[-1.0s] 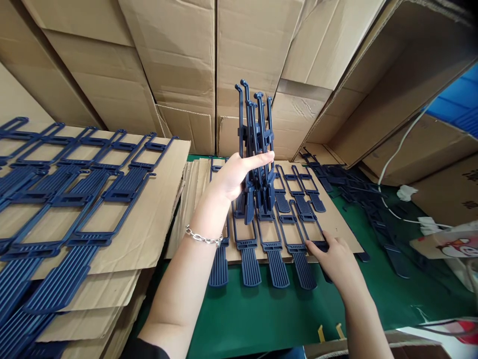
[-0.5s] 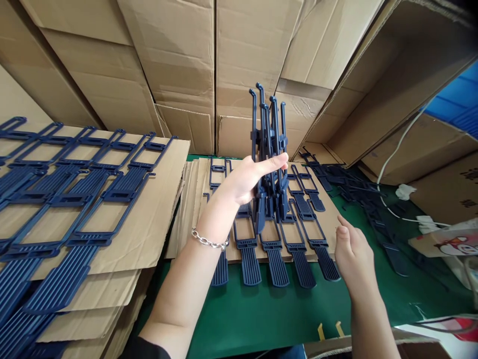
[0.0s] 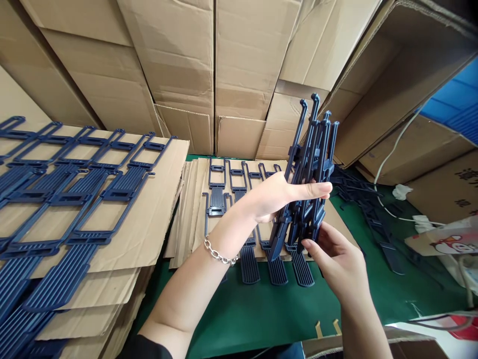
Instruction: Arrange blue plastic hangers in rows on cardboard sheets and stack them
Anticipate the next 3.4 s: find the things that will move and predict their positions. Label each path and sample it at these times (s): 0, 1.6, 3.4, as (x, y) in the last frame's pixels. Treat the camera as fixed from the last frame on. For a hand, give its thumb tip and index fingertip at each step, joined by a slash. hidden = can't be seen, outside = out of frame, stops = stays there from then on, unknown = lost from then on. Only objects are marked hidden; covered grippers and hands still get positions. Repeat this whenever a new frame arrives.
bunch of blue plastic hangers: (306, 179) (238, 142) (343, 217)
left hand: (337, 188)/(325, 192) (256, 134)/(259, 136) (391, 240)/(359, 241)

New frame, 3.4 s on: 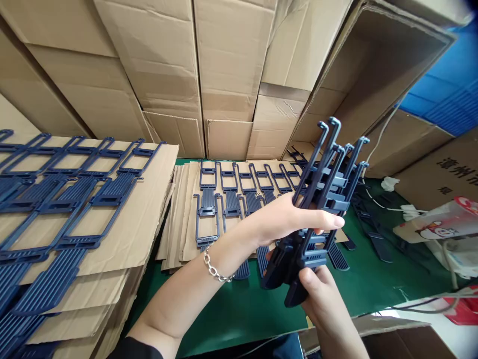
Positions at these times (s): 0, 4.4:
brown cardboard sheet: (258, 204) (279, 211)
right hand: (302, 267)/(281, 244) (340, 213)/(333, 205)

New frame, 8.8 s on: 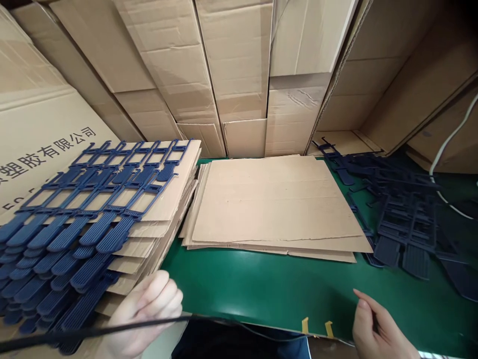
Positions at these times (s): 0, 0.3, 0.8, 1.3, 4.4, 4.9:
left hand: (153, 277)/(141, 312) (193, 286)/(189, 304) (202, 298)/(204, 315) (204, 293)/(211, 303) (261, 196)/(262, 201) (254, 190)/(257, 195)
right hand: (364, 300)/(359, 293) (364, 296)/(361, 288) (366, 295)/(363, 287) (348, 281)/(350, 277) unknown

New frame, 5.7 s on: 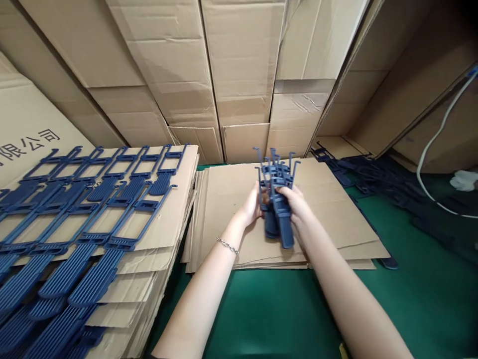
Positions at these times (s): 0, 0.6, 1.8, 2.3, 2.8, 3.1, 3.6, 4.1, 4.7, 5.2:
bunch of blue plastic hangers: (276, 194) (266, 200) (249, 195) (249, 196) (253, 192) (256, 196) (293, 208) (304, 173) (185, 167) (197, 165)
short blue plastic hanger: hidden hidden (280, 206) (276, 203) (275, 190) (274, 187) (267, 189) (257, 198) (245, 208) (220, 199)
left hand: (259, 181)/(278, 193) (270, 192)/(270, 192) (252, 186)/(250, 193) (250, 186)/(248, 192) (251, 182)/(250, 188) (254, 183)/(252, 191) (297, 199)/(292, 203) (284, 185)/(288, 179) (184, 158)/(182, 168) (196, 158)/(193, 168)
right hand: (279, 187)/(279, 182) (279, 194)/(278, 188) (287, 200)/(288, 196) (275, 218)/(278, 206) (281, 216)/(278, 209) (281, 214)/(280, 208) unknown

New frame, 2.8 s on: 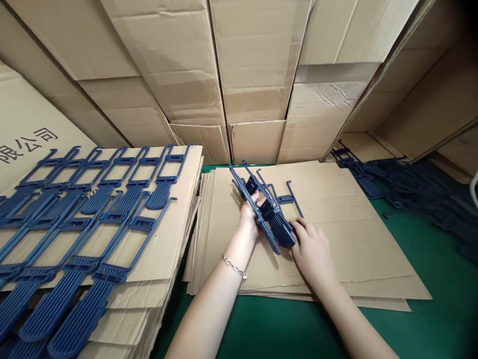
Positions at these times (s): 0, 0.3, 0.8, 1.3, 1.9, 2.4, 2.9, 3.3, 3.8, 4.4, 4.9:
bunch of blue plastic hangers: (263, 206) (266, 211) (313, 237) (337, 206) (182, 185) (197, 185) (256, 189) (292, 206) (261, 190) (209, 162) (213, 165)
short blue plastic hanger: (291, 211) (290, 208) (281, 211) (269, 223) (254, 238) (225, 218) (204, 223) stops
short blue plastic hanger: hidden hidden hidden hidden hidden hidden hidden hidden (307, 215) (298, 211) (292, 199)
left hand: (260, 194)/(259, 201) (264, 194)/(262, 204) (319, 225)/(314, 233) (308, 217)/(314, 211) (181, 175)/(178, 187) (196, 177)/(191, 189) (254, 186)/(251, 189) (281, 202)/(287, 204) unknown

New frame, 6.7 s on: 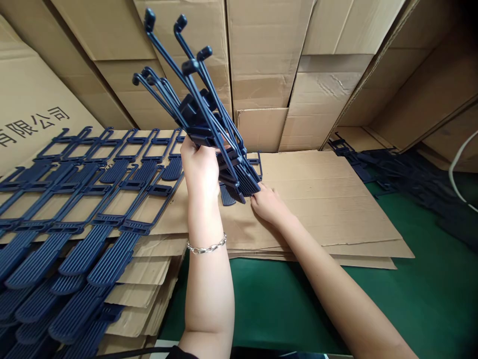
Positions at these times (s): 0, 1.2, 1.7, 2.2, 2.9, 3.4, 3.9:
bunch of blue plastic hangers: (205, 122) (156, 141) (156, 143) (201, 141) (278, 171) (289, 183) (272, 173)
short blue plastic hanger: (254, 172) (244, 167) (251, 172) (256, 171) (255, 158) (255, 158) hidden
left hand: (217, 133)/(217, 134) (163, 129)/(166, 126) (169, 127)/(176, 132) (222, 141)/(224, 142) (275, 169)/(281, 164) (279, 182)/(287, 182) (272, 171)/(273, 171)
right hand: (254, 196)/(248, 187) (239, 196)/(233, 184) (229, 197)/(228, 185) (236, 194)/(233, 184) (272, 203)/(267, 203) (276, 200)/(273, 196) (305, 185)/(315, 192)

